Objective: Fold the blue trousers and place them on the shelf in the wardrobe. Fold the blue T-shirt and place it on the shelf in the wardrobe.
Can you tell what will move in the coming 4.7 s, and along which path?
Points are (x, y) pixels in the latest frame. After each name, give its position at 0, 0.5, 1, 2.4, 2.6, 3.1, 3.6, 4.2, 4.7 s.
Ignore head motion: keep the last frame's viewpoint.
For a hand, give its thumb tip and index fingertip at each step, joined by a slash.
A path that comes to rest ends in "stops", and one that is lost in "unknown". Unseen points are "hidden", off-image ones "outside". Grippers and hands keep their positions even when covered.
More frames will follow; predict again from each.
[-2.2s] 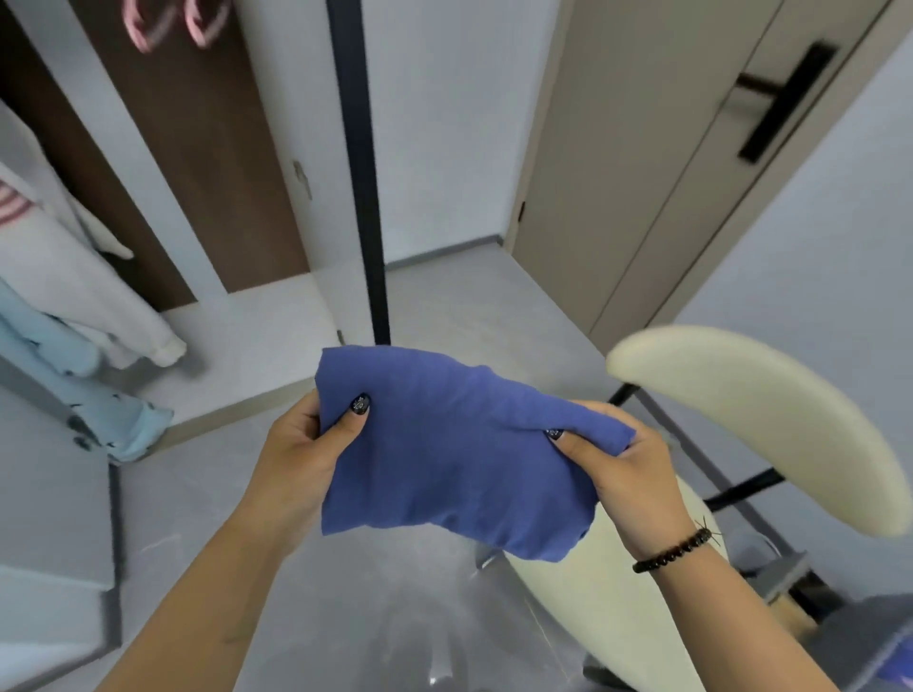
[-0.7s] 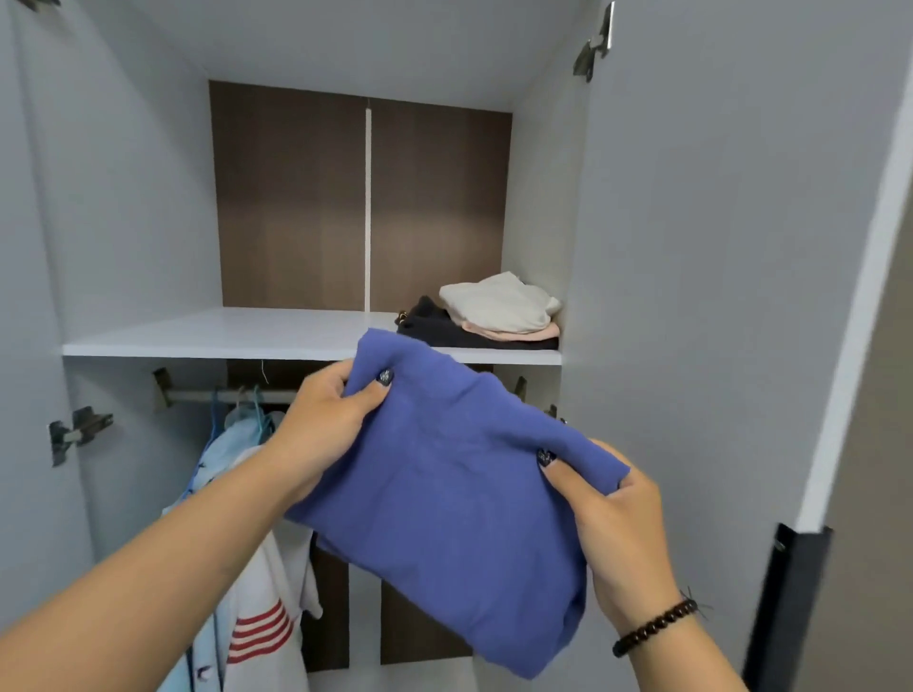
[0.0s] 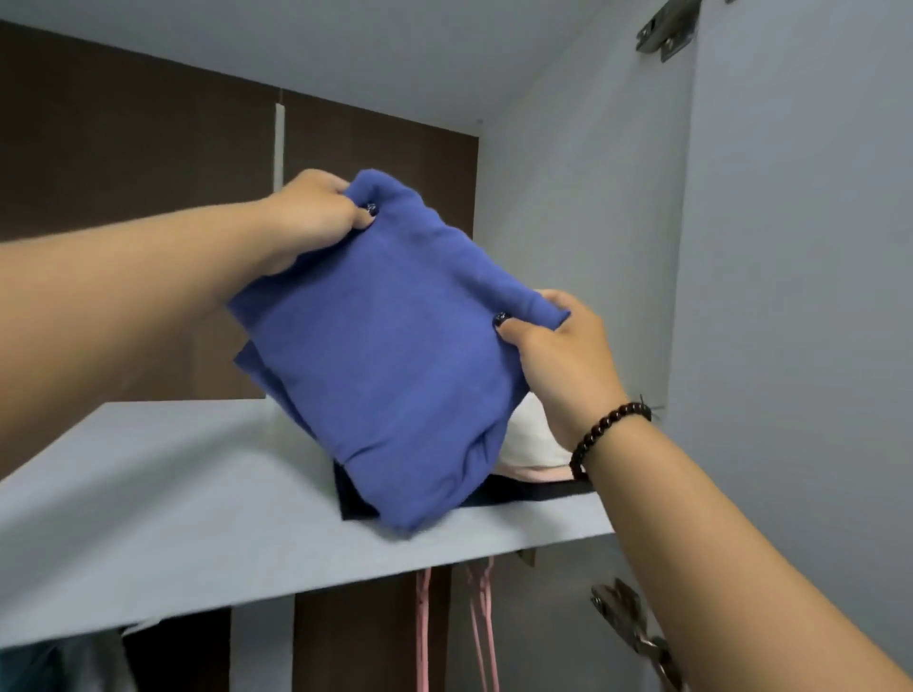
folded blue trousers: (392, 350) (500, 387) (494, 400) (514, 390) (514, 390) (514, 390) (514, 390) hidden hidden
left hand: (367, 216)/(372, 226) (493, 333)/(491, 336) (514, 351)/(517, 345) (775, 559)/(755, 594) outside unknown
right hand: (505, 329)/(504, 314) (584, 377)/(579, 356) (501, 366)/(523, 370) outside unknown

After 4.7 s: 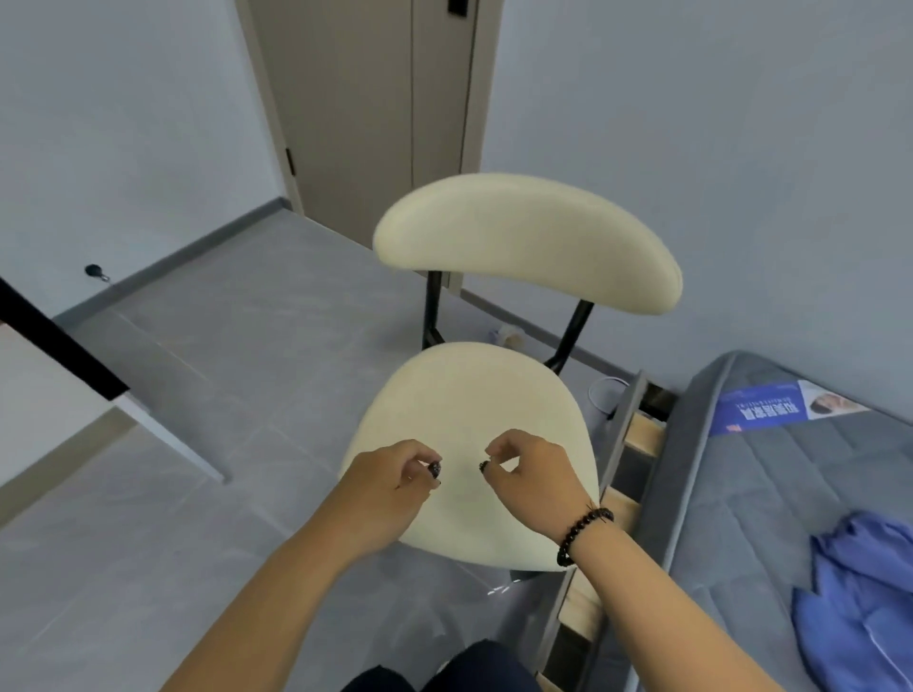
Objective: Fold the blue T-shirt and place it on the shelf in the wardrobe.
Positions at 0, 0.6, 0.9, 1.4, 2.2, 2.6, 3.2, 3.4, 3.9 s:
blue T-shirt with leaf print: (863, 606) (863, 606) (863, 606) outside outside outside outside outside outside
left hand: (420, 472)/(445, 466) (690, 686)/outside outside outside (660, 670)/(644, 659) outside outside outside outside
right hand: (485, 461)/(485, 454) (750, 657)/(736, 642) outside/(898, 672) outside/(832, 688) outside/(756, 651) outside (863, 675)/outside outside outside

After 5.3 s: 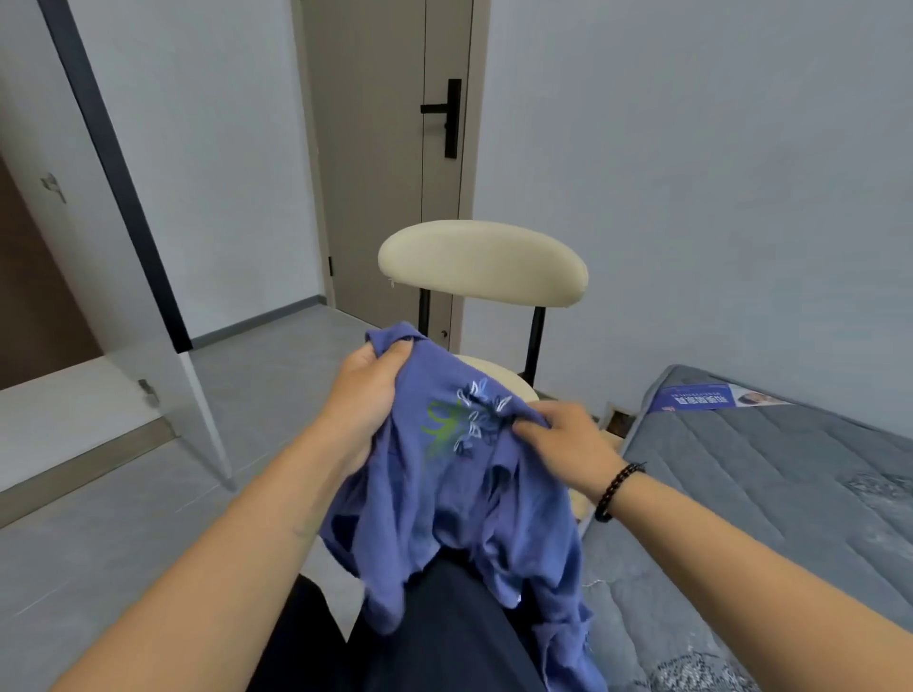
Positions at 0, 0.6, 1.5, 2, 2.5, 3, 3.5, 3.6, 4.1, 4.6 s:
blue T-shirt with leaf print: (456, 485) (520, 482) (468, 493) (442, 460) (447, 364) (448, 349) (577, 289) (618, 280) outside hidden
left hand: (413, 339)/(426, 347) (504, 494)/(472, 444) (413, 324)/(431, 331) (394, 282)/(369, 278) (429, 372)/(427, 365) (344, 221)/(346, 179) outside outside outside unknown
right hand: (515, 426)/(526, 449) (532, 334)/(547, 359) (519, 376)/(522, 374) (424, 277)/(431, 285) (488, 68)/(492, 88) (654, 61)/(658, 99) outside outside unknown

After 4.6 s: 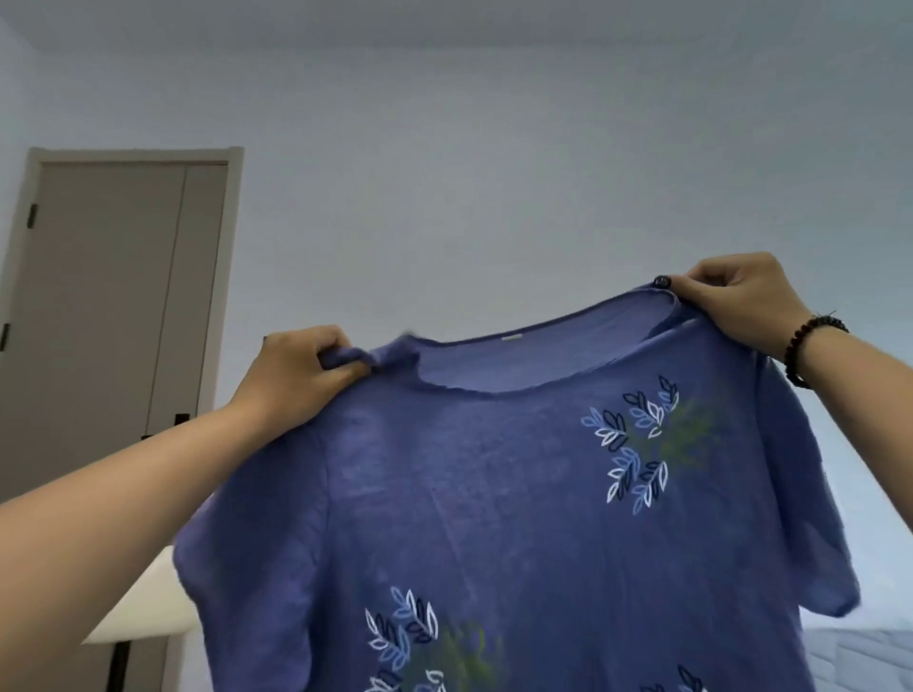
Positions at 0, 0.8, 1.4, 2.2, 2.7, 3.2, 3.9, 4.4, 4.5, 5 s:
blue T-shirt with leaf print: (528, 571) outside outside outside outside outside outside outside outside outside
left hand: (371, 359)/(339, 370) (407, 629)/(375, 636) (422, 636)/(418, 655) (442, 662)/(444, 650) outside outside outside outside outside outside
right hand: (665, 278)/(684, 306) (614, 577)/(637, 597) (586, 621)/(599, 640) (575, 666)/(583, 660) outside outside outside outside outside outside

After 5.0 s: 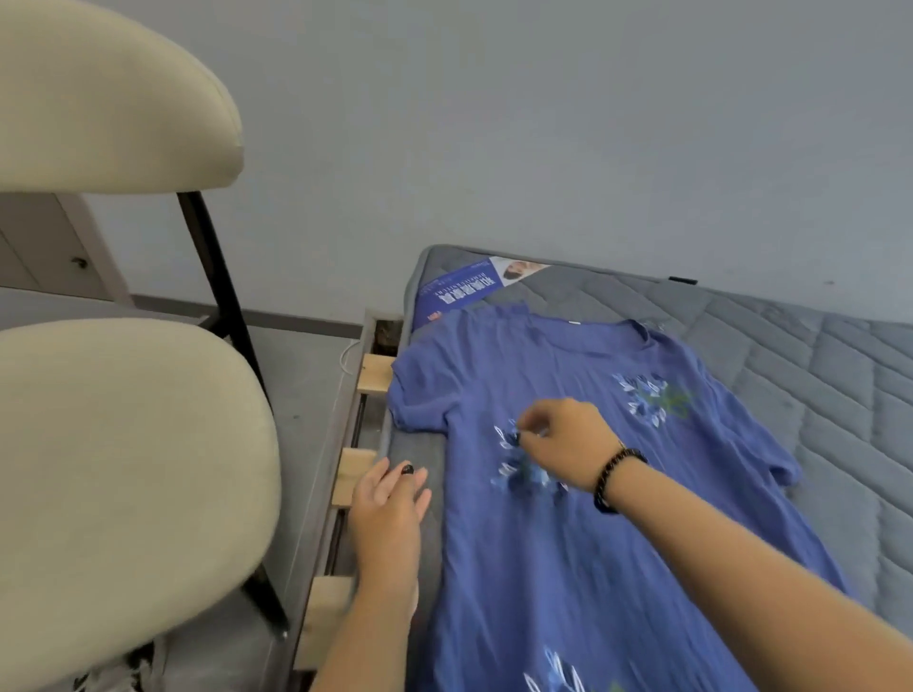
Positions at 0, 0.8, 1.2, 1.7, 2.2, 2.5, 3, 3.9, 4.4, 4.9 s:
blue T-shirt with leaf print: (606, 521) (516, 453) (526, 456) (527, 468) (587, 470) (594, 469) (636, 477) (652, 433) (647, 441) (666, 440)
left hand: (410, 479)/(389, 461) (412, 407)/(408, 416) (421, 419)/(423, 422) (409, 399)/(408, 398) (507, 457)/(508, 404) (546, 439)/(550, 409) (621, 455)/(611, 431) (704, 402)/(717, 404) (715, 427)/(719, 427) (796, 364)/(802, 354)
right hand: (526, 434)/(519, 435) (386, 294)/(375, 301) (363, 343)/(399, 334) (398, 323)/(403, 333) (547, 345)/(547, 340) (625, 408)/(620, 400) (665, 413)/(661, 402) (724, 449)/(747, 465) (715, 461)/(727, 479) (809, 457)/(835, 451)

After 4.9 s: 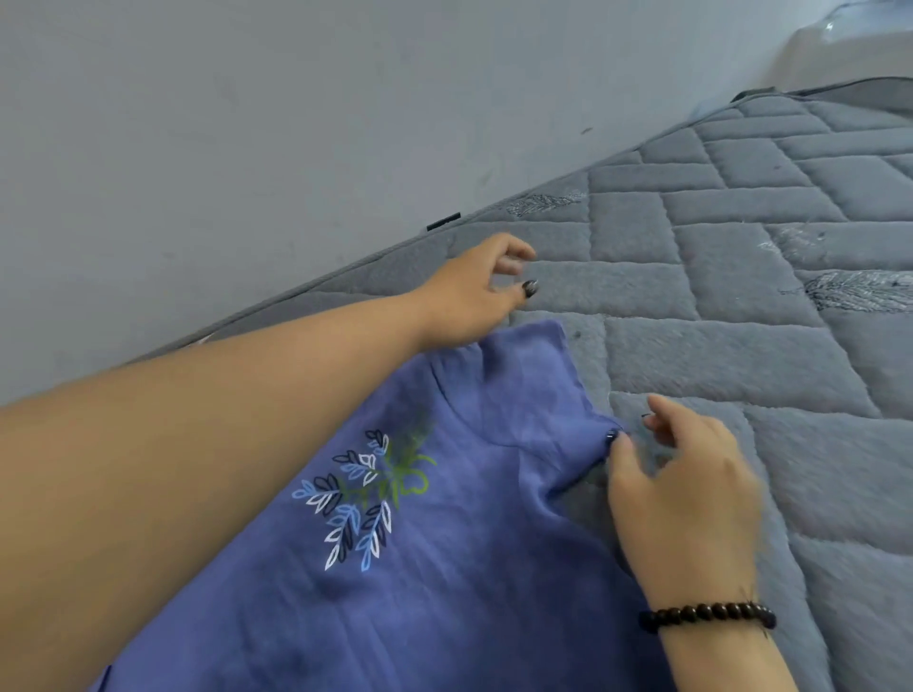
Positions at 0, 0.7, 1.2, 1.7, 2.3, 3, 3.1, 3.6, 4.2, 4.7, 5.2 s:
blue T-shirt with leaf print: (407, 564) (439, 552) (347, 597) (317, 680) (310, 658) (283, 658) (286, 667) outside outside outside outside
left hand: (532, 290)/(534, 268) (499, 310)/(520, 304) (331, 386)/(385, 378) (118, 499)/(147, 459) (83, 550)/(64, 497) (73, 525)/outside (66, 527)/(27, 490) outside unknown
right hand: (619, 434)/(648, 394) (614, 425)/(603, 415) (531, 499)/(461, 466) (444, 527)/(443, 535) (367, 414)/(340, 407) (359, 357)/(356, 352) (380, 369)/(373, 363) (434, 388)/(416, 385) outside outside outside

